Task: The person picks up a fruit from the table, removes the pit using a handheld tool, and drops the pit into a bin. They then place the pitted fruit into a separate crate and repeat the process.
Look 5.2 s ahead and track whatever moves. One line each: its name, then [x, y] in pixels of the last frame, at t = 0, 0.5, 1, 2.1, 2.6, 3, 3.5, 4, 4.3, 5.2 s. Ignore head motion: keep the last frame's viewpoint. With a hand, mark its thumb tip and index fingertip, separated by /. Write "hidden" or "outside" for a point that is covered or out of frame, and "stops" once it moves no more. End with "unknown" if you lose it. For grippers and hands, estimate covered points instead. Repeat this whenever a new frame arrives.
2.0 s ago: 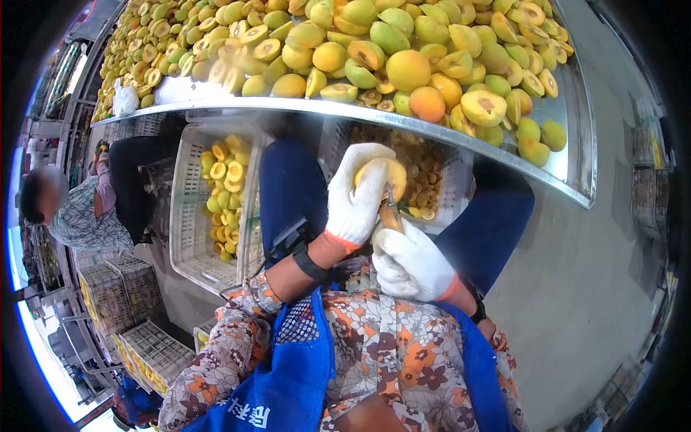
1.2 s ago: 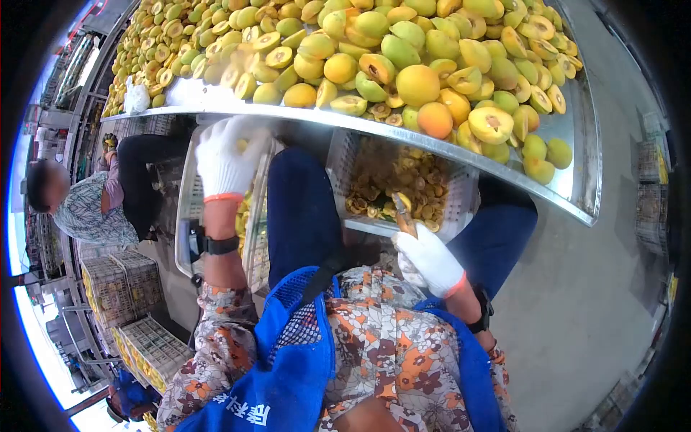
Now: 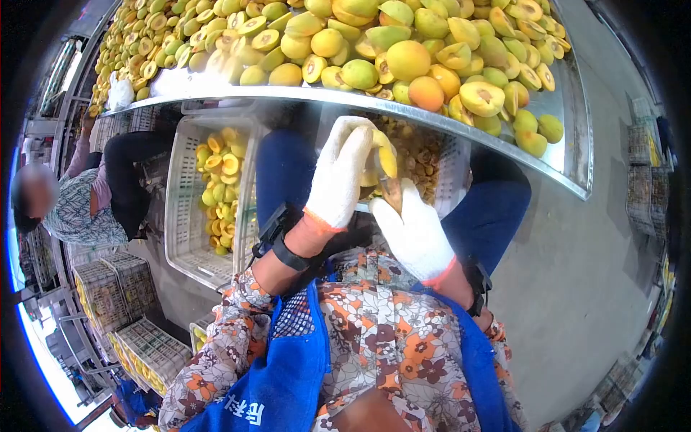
wooden-handled pitting tool: [390, 188] [395, 202] [399, 201] [374, 195] [387, 190] [388, 161] [375, 170] [384, 182] [400, 159] [379, 193]
yellow-green peach half: [381, 154] [390, 164] [393, 164] [303, 136] hidden hidden hidden hidden hidden hidden
orange-yellow peach half: hidden hidden hidden hidden hidden [316, 102] [364, 140] [381, 146] [392, 133] [384, 163]
left hand: [361, 130]/[375, 132] [379, 151]/[390, 149] [391, 147]/[399, 148] [268, 115]/[296, 110] [307, 34]/[305, 11] [311, 88]/[319, 79] [344, 115]/[367, 117] [371, 119]/[379, 143] [376, 123]/[389, 105] [377, 131]/[395, 152]
right hand: [368, 221]/[384, 199] [380, 220]/[378, 211] [383, 215]/[377, 204] [372, 226]/[374, 232] [380, 213]/[387, 220] [375, 194]/[383, 176] [369, 202]/[378, 177] [375, 214]/[385, 191] [386, 183]/[394, 177] [374, 218]/[374, 224]

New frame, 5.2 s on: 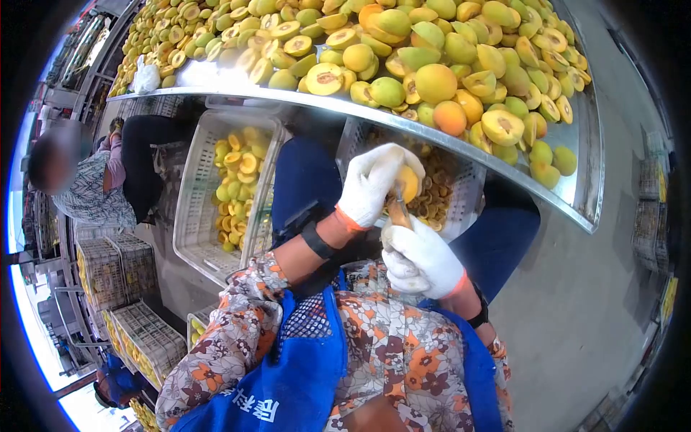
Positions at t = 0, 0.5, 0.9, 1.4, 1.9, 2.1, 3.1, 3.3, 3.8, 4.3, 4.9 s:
wooden-handled pitting tool: [397, 211] [391, 198] [423, 209] [409, 200] [407, 190] [405, 193] [403, 217] [401, 212] [389, 229] [409, 213] [409, 188]
yellow peach half: [325, 79] [325, 79] [325, 79] [335, 80] [386, 166] [393, 167] [412, 184] [410, 189] [282, 155] hidden hidden
golden peach half: [358, 57] [358, 57] [358, 57] [358, 57] [358, 57] [358, 57] [358, 57] [358, 57] [358, 57] [361, 54] [393, 162]
left hand: [402, 151]/[416, 173] [376, 119]/[416, 156] [264, 112]/[261, 108] [346, 90]/[330, 73] [383, 144]/[401, 137] [381, 135]/[405, 141] [406, 161]/[421, 172] [406, 165]/[424, 180] [257, 131]/[289, 133] [369, 64]/[357, 40] [377, 122]/[413, 150]
right hand: [390, 234]/[389, 239] [386, 230]/[382, 234] [411, 228]/[415, 232] [396, 223]/[404, 225] [390, 216]/[406, 197] [392, 218]/[405, 203] [391, 241]/[389, 245] [392, 239]/[393, 250] [387, 257]/[392, 264] [399, 235]/[406, 241] [401, 216]/[408, 201]

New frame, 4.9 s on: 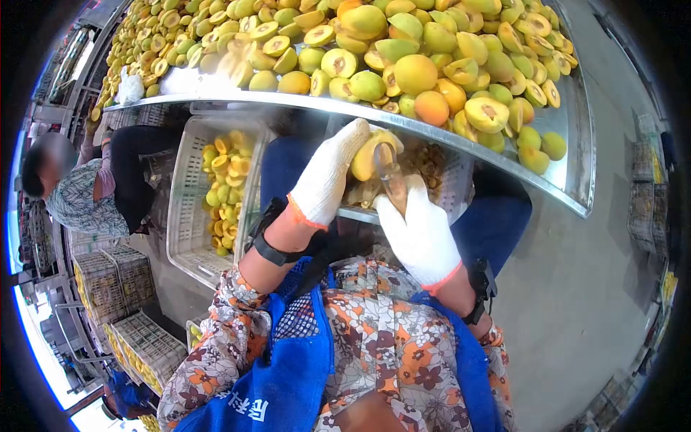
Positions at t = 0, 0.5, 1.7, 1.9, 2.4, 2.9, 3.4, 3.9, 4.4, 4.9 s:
wooden-handled pitting tool: [392, 181] [389, 196] [377, 212] [403, 202] [414, 201] [387, 176] [378, 182] [386, 191] [399, 187] [387, 206]
yellow peach half: [320, 83] [320, 83] [320, 83] [320, 83] [315, 81] [337, 130] [353, 153] [372, 159] [387, 147] [384, 173]
left hand: [354, 117]/[393, 142] [367, 152]/[376, 145] [323, 129]/[359, 141] [240, 123]/[238, 118] [314, 86]/[324, 70] [338, 121]/[355, 116] [330, 119]/[372, 133] [357, 131]/[382, 150] [379, 141]/[394, 128] [383, 147]/[397, 175]
right hand: [385, 210]/[392, 195] [375, 220]/[385, 202] [377, 244]/[378, 251] [390, 231]/[394, 234] [401, 219]/[406, 224] [372, 207]/[388, 187] [366, 210]/[383, 183] [375, 212]/[393, 193] [381, 201]/[390, 194] [373, 228]/[372, 230]

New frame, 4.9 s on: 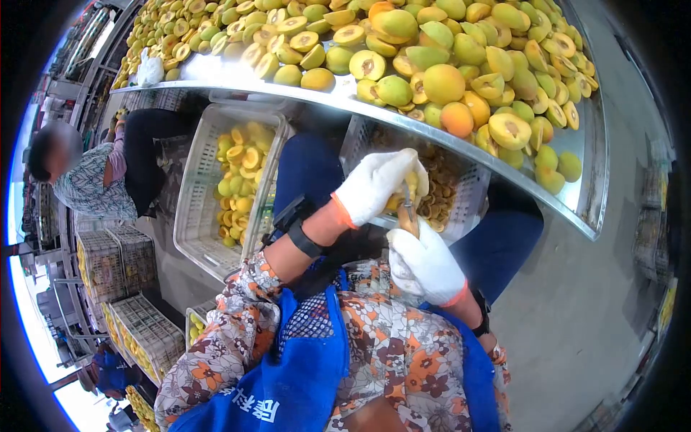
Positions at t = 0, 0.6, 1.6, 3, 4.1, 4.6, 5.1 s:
wooden-handled pitting tool: [407, 214] [400, 212] [414, 211] [420, 207] [411, 218] [408, 220] [406, 223]
green peach half: [394, 91] [394, 91] [402, 89] [424, 170] [416, 188] [414, 192] [412, 195]
left hand: [409, 155]/[419, 183] [407, 148]/[417, 187] [402, 101]/[405, 71] [411, 150]/[419, 161] [417, 168]/[417, 182] [419, 166]/[417, 189] [408, 168]/[419, 184]
right hand: [392, 234]/[390, 236] [392, 234]/[393, 247] [405, 232]/[413, 235] [405, 227]/[419, 203] [397, 239]/[392, 238] [395, 240]/[389, 237] [392, 244]/[391, 243]

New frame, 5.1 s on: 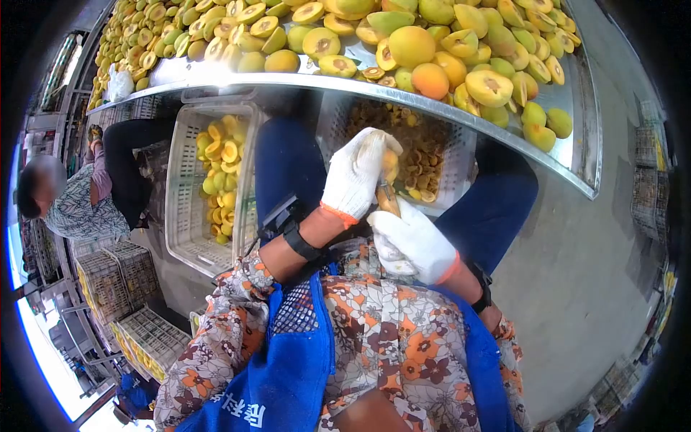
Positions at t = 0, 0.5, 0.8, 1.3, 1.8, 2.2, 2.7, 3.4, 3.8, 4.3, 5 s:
wooden-handled pitting tool: [387, 195] [376, 197] [390, 186] [409, 156] [382, 159] [387, 175] [416, 168] [390, 187] [377, 174] [396, 179] [388, 160]
green peach half: [388, 164] [330, 124] hidden hidden hidden hidden hidden hidden hidden hidden hidden
yellow-green peach half: [338, 66] [338, 66] [338, 66] [358, 63] [364, 135] [375, 145] [402, 141] [391, 154] [380, 144] hidden hidden
yellow-green peach half: [321, 43] [321, 43] [321, 43] [321, 43] [321, 43] [321, 43] [321, 43] [321, 43] [321, 43] [321, 43] [351, 132]
left hand: [380, 137]/[396, 153] [292, 95]/[335, 105] [270, 83]/[261, 79] [360, 73]/[349, 47] [341, 100]/[363, 102] [359, 108]/[378, 119] [377, 129]/[388, 103] [387, 122]/[400, 144] [362, 101]/[393, 126] [264, 69]/[254, 60] [353, 114]/[357, 104]
right hand: [374, 219]/[373, 219] [369, 225]/[377, 232] [383, 210]/[385, 215] [392, 183]/[399, 179] [373, 182]/[392, 165] [373, 197]/[382, 182] [398, 193]/[404, 188] [376, 206]/[373, 208] [374, 200]/[373, 211] [385, 204]/[391, 210] [378, 202]/[375, 180]

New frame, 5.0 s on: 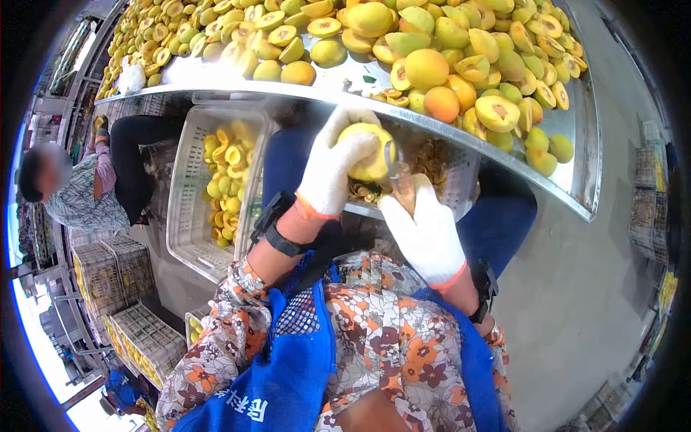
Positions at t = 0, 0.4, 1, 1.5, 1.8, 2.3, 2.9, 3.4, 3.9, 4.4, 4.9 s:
wooden-handled pitting tool: [399, 179] [392, 192] [395, 201] [403, 204] [399, 209] [392, 203] [394, 193] [413, 194] [407, 188] [397, 194] [414, 182]
yellow-green peach half: [367, 151] [378, 167] [381, 178] [403, 166] [400, 175] [397, 177] [330, 134] hidden hidden hidden hidden
large yellow peach half: [426, 68] [426, 68] [426, 68] [426, 68] [426, 68] [426, 68] [426, 68] [435, 68] [379, 145] [385, 168] [397, 158]
left hand: [370, 134]/[373, 125] [358, 128]/[379, 143] [387, 127]/[404, 159] [398, 151]/[405, 158] [398, 156]/[402, 156] [392, 142]/[410, 169] [294, 103]/[332, 112] [407, 78]/[448, 62] [370, 114]/[389, 109] [368, 128]/[395, 144] [391, 138]/[403, 132]
right hand: [388, 219]/[386, 198] [389, 227]/[384, 205] [385, 229]/[383, 232] [386, 230]/[382, 228] [383, 231]/[381, 234] [384, 231]/[380, 237] [388, 223]/[389, 227] [402, 218]/[406, 216] [393, 212]/[399, 203] [385, 222]/[400, 200] [398, 206]/[411, 190]

